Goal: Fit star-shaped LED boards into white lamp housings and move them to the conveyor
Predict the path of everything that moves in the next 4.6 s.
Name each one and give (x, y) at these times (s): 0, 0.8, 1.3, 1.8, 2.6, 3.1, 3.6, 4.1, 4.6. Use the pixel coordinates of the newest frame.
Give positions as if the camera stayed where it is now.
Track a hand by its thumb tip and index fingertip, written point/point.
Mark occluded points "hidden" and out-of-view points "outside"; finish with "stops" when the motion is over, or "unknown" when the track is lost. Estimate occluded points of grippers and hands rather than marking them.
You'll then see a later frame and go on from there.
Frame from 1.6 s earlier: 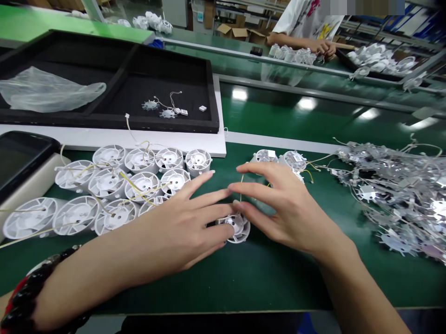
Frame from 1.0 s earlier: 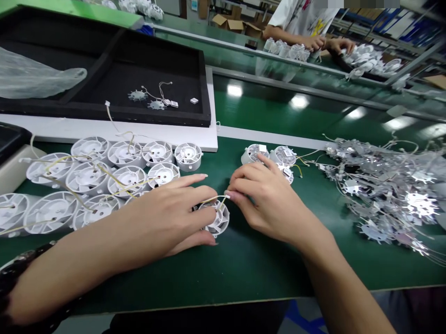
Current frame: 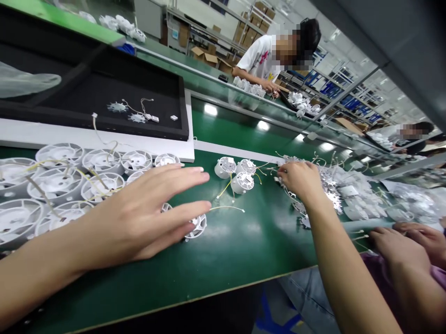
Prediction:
white round lamp housing: (194, 225) hidden hidden hidden (185, 220) (190, 222) (193, 225) stops
star-shaped LED board with wire: hidden (209, 221) (199, 207) (201, 207) (193, 200) (200, 211) (196, 225) stops
left hand: (184, 213)/(202, 208) (203, 248)/(223, 194) (200, 225)/(208, 183) (198, 215)/(206, 192) (198, 198)/(208, 173) (201, 213)/(206, 196) (196, 240)/(188, 211) (194, 235)/(197, 216) (189, 239)/(202, 215)
right hand: (284, 171)/(280, 176) (220, 167)/(229, 180) (216, 159)/(229, 176) (200, 185)/(202, 199) (198, 196)/(196, 205) (199, 206)/(208, 215) (191, 214)/(209, 222) (191, 216)/(210, 223) (203, 217)/(207, 227)

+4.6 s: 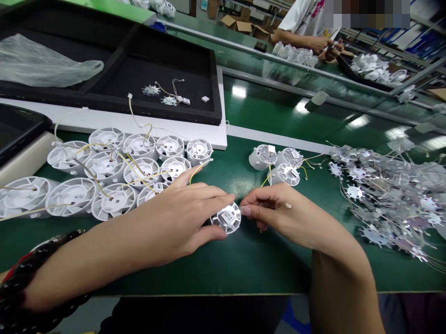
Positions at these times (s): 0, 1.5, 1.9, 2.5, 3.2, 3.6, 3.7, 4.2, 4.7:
white round lamp housing: (226, 217) (259, 178) stops
star-shaped LED board with wire: (228, 216) (261, 175) stops
star-shaped LED board with wire: hidden hidden hidden (320, 238) (246, 237) (250, 233) (246, 221) (246, 218) (223, 237)
right hand: (237, 211)/(242, 223) (350, 222)/(336, 213) (347, 200)/(344, 197) unknown

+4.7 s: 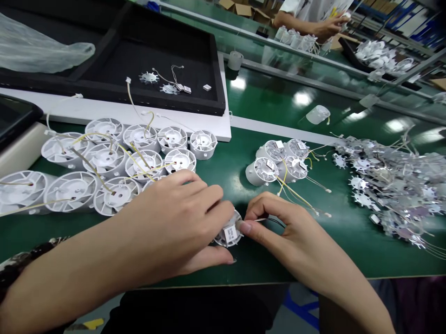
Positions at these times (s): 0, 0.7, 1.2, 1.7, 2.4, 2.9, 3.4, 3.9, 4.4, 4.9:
white round lamp housing: (228, 229) (229, 227) (246, 182) stops
star-shaped LED board with wire: (229, 230) (229, 226) (249, 180) stops
white round lamp housing: (180, 162) (180, 162) (183, 158) (203, 178) (210, 213) (208, 223) (215, 236) (217, 239) stops
star-shaped LED board with wire: hidden hidden hidden hidden hidden hidden hidden (277, 209) (239, 221) (242, 210)
left hand: (223, 253)/(214, 222) (220, 235)/(229, 215) (227, 211)/(189, 220) (217, 201)/(227, 212) (205, 227)/(215, 213) unknown
right hand: (238, 218)/(251, 233) (251, 222)/(238, 233) (262, 204)/(267, 205) (219, 204)/(216, 205) (237, 222)/(226, 229) (252, 233)/(237, 239) (355, 184)/(356, 183) (330, 169)/(325, 187) (269, 182)/(275, 196) (257, 193)/(255, 218)

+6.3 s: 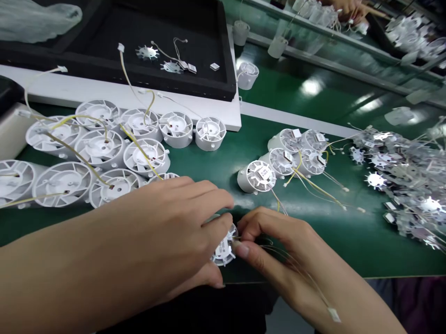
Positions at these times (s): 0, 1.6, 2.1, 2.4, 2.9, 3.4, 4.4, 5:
white round lamp housing: (280, 162) (280, 162) (280, 162) (280, 162) (280, 162) (280, 162) (284, 138) (248, 146)
star-shaped LED board with wire: (283, 159) (283, 159) (283, 159) (283, 159) (283, 159) (283, 159) (286, 134) (249, 143)
white round lamp housing: (257, 177) (257, 177) (257, 177) (257, 177) (257, 177) (257, 177) (257, 177) (249, 183)
star-shaped LED board with wire: (261, 174) (261, 174) (261, 174) (261, 174) (261, 174) (261, 174) (261, 174) (251, 181)
white round lamp housing: (223, 245) hidden (221, 238) (221, 238) (222, 238) (226, 241) (231, 161) (225, 164)
star-shaped LED board with wire: (224, 245) (215, 242) (216, 235) (214, 233) (216, 229) (219, 232) (232, 159) (226, 161)
right hand: (235, 237)/(245, 258) (244, 245)/(233, 255) (248, 244)/(234, 256) (247, 246)/(232, 250) (246, 245)/(233, 248) (285, 321)/(269, 255) (253, 147)/(277, 120) (228, 211)/(231, 143)

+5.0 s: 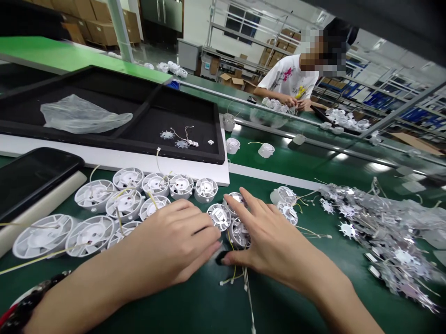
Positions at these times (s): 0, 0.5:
left hand: (223, 240)/(217, 240) (222, 243)/(218, 251)
right hand: (221, 264)/(223, 197) (220, 254)/(224, 207)

